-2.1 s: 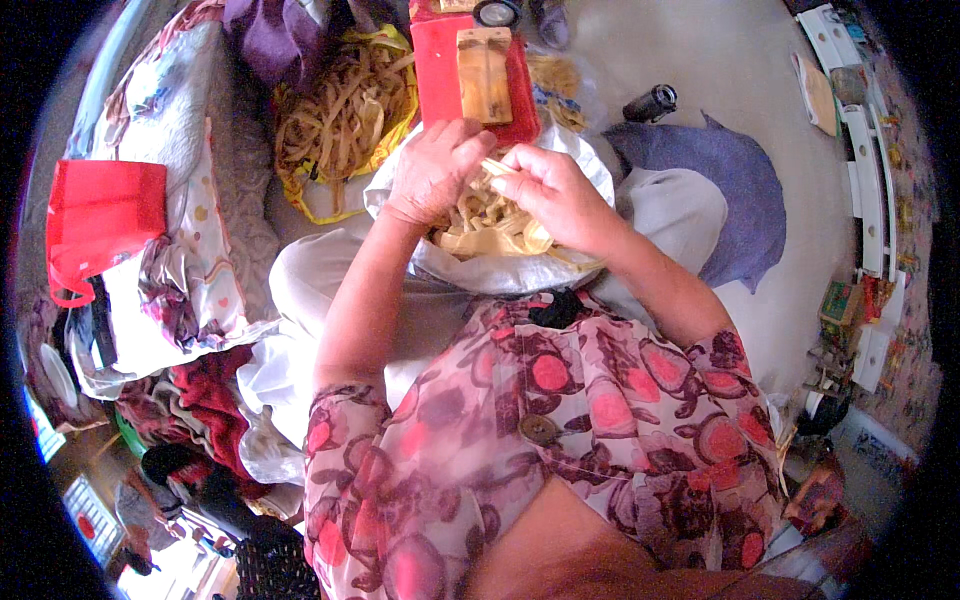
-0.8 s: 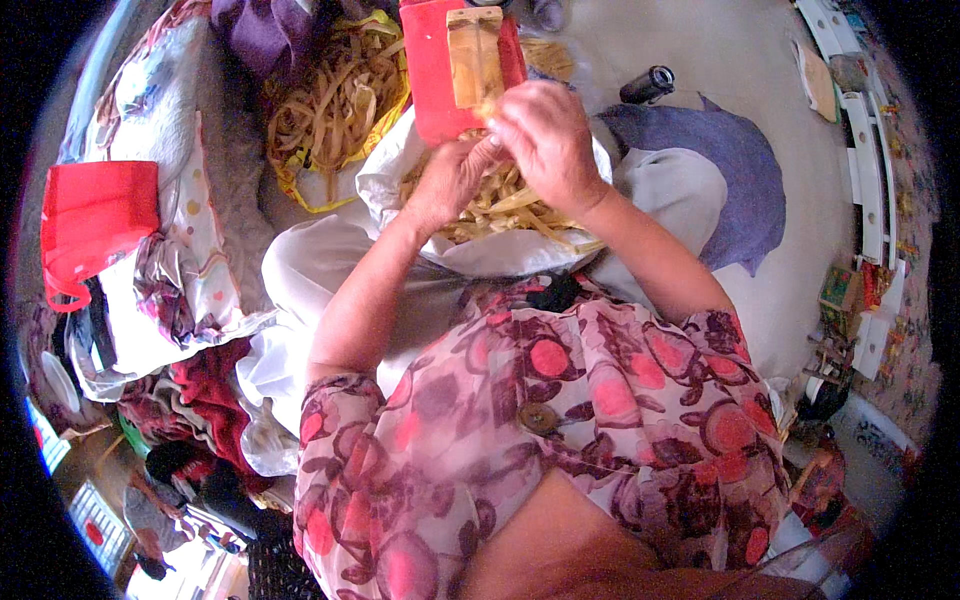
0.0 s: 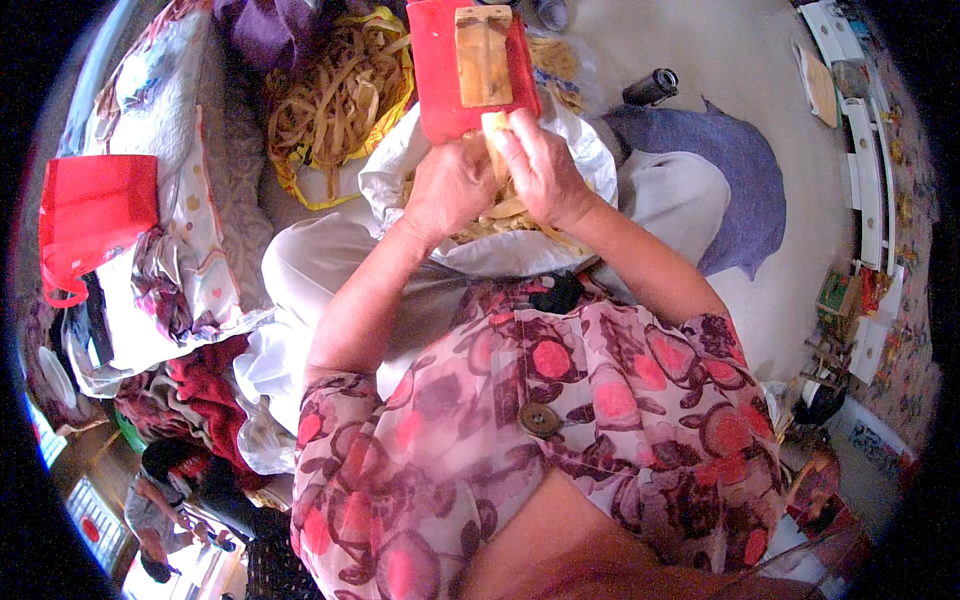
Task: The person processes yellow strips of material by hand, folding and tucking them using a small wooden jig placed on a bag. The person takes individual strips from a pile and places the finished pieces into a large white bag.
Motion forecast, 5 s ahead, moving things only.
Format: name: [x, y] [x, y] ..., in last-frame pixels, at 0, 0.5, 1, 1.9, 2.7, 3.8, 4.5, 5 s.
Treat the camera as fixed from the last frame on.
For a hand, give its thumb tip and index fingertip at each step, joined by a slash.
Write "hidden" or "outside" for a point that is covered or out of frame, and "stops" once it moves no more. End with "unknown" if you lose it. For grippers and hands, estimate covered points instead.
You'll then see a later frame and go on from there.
long yellow strip: [495, 138] [496, 125] [492, 133] [535, 147] [492, 95] [458, 185] [487, 134] [496, 143]
left hand: [493, 164]/[495, 146] [486, 127]/[490, 100] [480, 126]/[491, 110] [510, 154]/[519, 113] [475, 101]/[482, 92] [494, 150]/[510, 155] [492, 160]/[481, 166] [474, 142]/[480, 111]
right hand: [501, 136]/[506, 132] [502, 138]/[493, 140] [509, 149]/[486, 143] [542, 145]/[546, 150] [519, 102]/[525, 115] [482, 189]/[478, 169] [493, 135]/[498, 142] [504, 117]/[491, 127]

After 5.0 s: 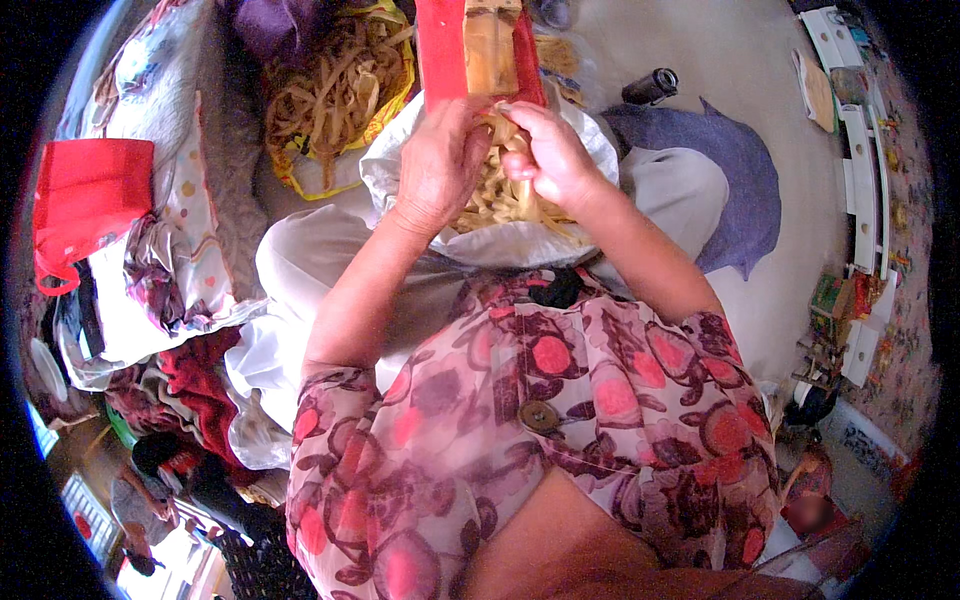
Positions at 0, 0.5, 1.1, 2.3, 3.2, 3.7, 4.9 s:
long yellow strip: [499, 132] [504, 131] [492, 142] [521, 132] [502, 78] [492, 57] [682, 102]
left hand: [478, 130]/[485, 100] [487, 126]/[493, 108] [487, 130]/[488, 123] [495, 133]/[481, 111] [470, 85]/[477, 81] [465, 65]/[456, 62] [526, 115]/[528, 141]
right hand: [508, 107]/[494, 116] [512, 120]/[497, 137] [510, 144]/[500, 153] [528, 103]/[525, 116] [524, 78]/[525, 88] [507, 59]/[512, 67] unknown

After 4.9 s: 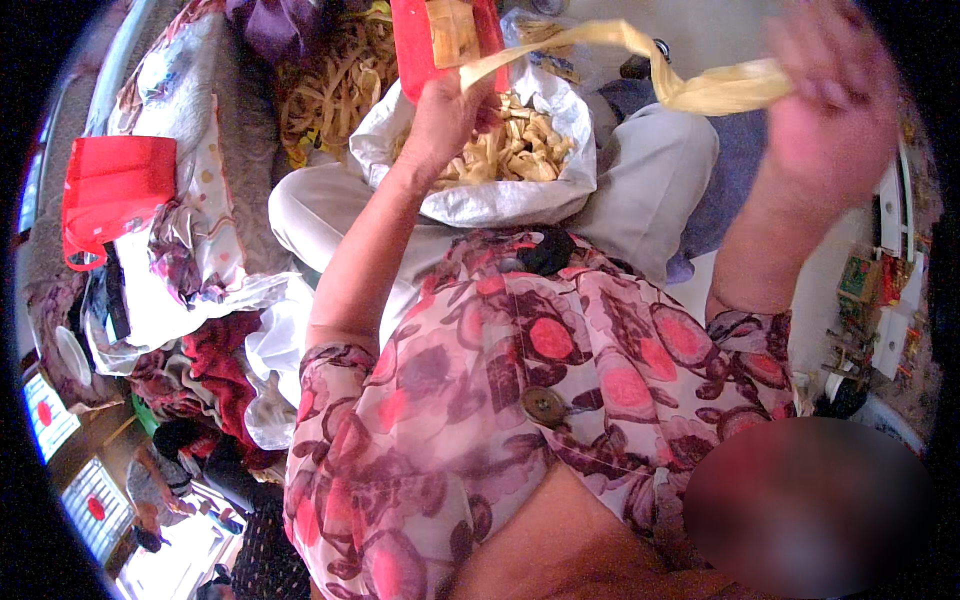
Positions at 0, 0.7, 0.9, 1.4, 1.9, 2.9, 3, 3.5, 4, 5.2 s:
long yellow strip: [638, 45] [573, 78] [571, 27] [462, 145] [491, 97] [462, 96] [463, 89] [491, 76] [483, 92] [487, 44]
left hand: [485, 75]/[494, 101] [496, 1]/[522, 8] [478, 127]/[473, 111] [469, 119]/[492, 117] [488, 131]/[485, 129] [448, 91]/[453, 86] [456, 88]/[457, 83] [453, 82]/[456, 80] [469, 115]/[474, 84] [438, 58]/[433, 66]

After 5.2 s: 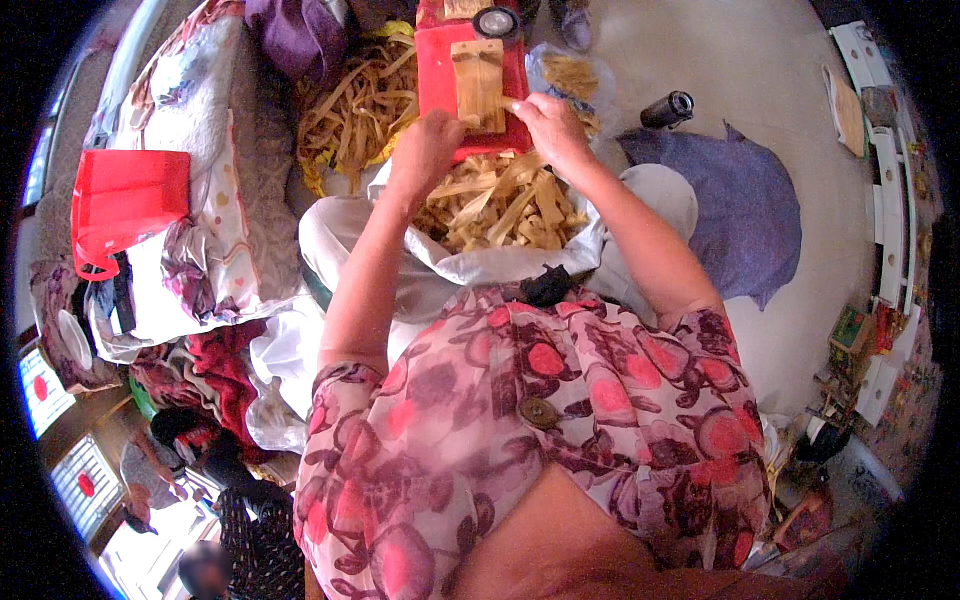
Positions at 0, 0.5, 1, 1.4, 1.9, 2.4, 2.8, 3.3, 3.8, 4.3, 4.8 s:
long yellow strip: [507, 105] [449, 206] [480, 163] [488, 174] [492, 155] [496, 145] [515, 152] [495, 170] [475, 123] [478, 96] [439, 176]
left hand: [457, 119]/[451, 122] [466, 163]/[491, 163] [481, 202]/[482, 200] [468, 181]/[486, 147] [480, 167]/[481, 138] [481, 161]/[486, 147] [480, 162]/[480, 149] [472, 187]/[482, 156] [462, 128]/[466, 118] [457, 100]/[453, 103] [491, 206]/[497, 192]
right hand: [514, 105]/[523, 117] [462, 213]/[458, 199] [481, 166]/[486, 162] [488, 168]/[489, 181] [503, 167]/[510, 154] [502, 147]/[502, 156] [562, 103]/[543, 124] [490, 187]/[500, 198] [493, 130]/[498, 142] [494, 95]/[503, 105] [461, 190]/[460, 172]

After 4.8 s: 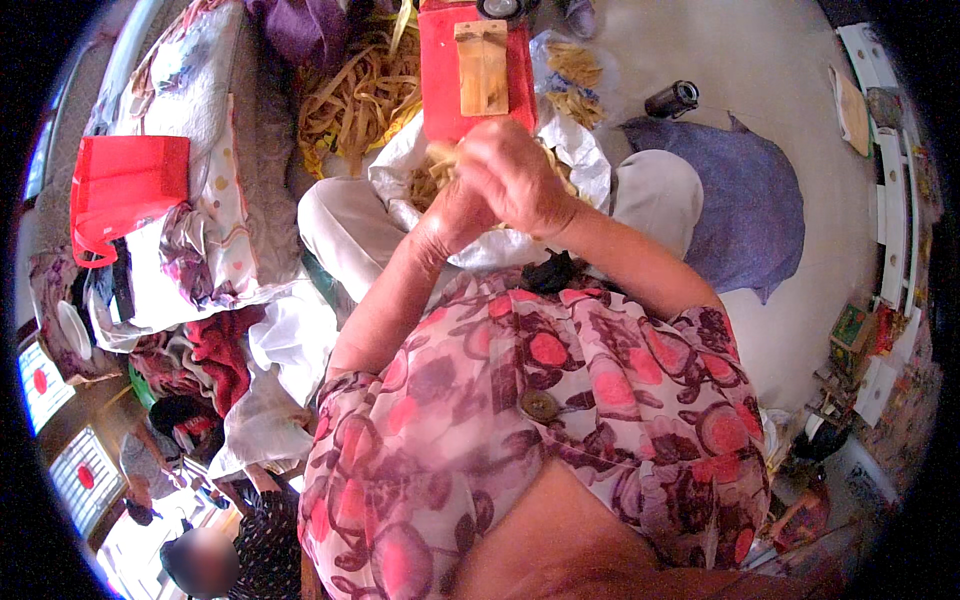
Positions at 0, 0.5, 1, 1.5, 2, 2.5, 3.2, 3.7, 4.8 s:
long yellow strip: [444, 153] [481, 145] [483, 155] [487, 140] [486, 138] [492, 148] [512, 295] [493, 101] [437, 213]
left hand: [497, 185]/[503, 172] [495, 167]/[501, 158] [464, 150]/[475, 117] [476, 144]/[478, 133] [494, 149]/[489, 158] [486, 161]/[477, 142] [467, 300]/[463, 284] [466, 100]/[471, 101] [474, 176]/[495, 166]
right hand: [467, 165]/[466, 146] [489, 160]/[484, 148] [489, 139]/[480, 152] [494, 148]/[495, 141] [500, 130]/[495, 139] [511, 135]/[516, 140] [545, 292]/[545, 288] [512, 102]/[517, 117] [463, 209]/[455, 194]

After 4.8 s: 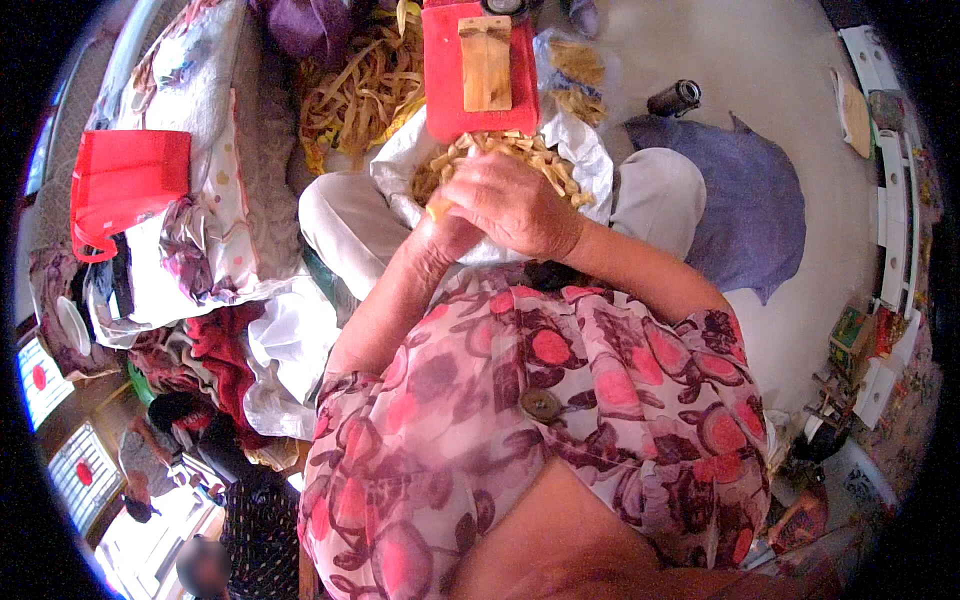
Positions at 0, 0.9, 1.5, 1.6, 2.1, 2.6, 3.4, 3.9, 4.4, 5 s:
long yellow strip: [439, 208] [469, 136] [487, 128] [488, 125] [518, 128] [499, 144] [489, 74] [496, 116] [508, 186] [506, 152]
left hand: [476, 172]/[498, 162] [463, 135]/[472, 116] [477, 132]/[485, 133] [487, 135]/[495, 140] [492, 152]/[482, 148] [479, 157]/[485, 133] [467, 79]/[467, 79] [493, 148]/[495, 140] [517, 178]/[528, 183] [513, 172]/[499, 129]
right hand: [466, 204]/[458, 189] [481, 152]/[490, 148] [494, 127]/[494, 144] [501, 118]/[500, 132] [539, 97]/[536, 109] [493, 158]/[504, 177] [508, 71]/[515, 83] [500, 113]/[509, 109] [500, 167]/[498, 171] [501, 137]/[495, 136]

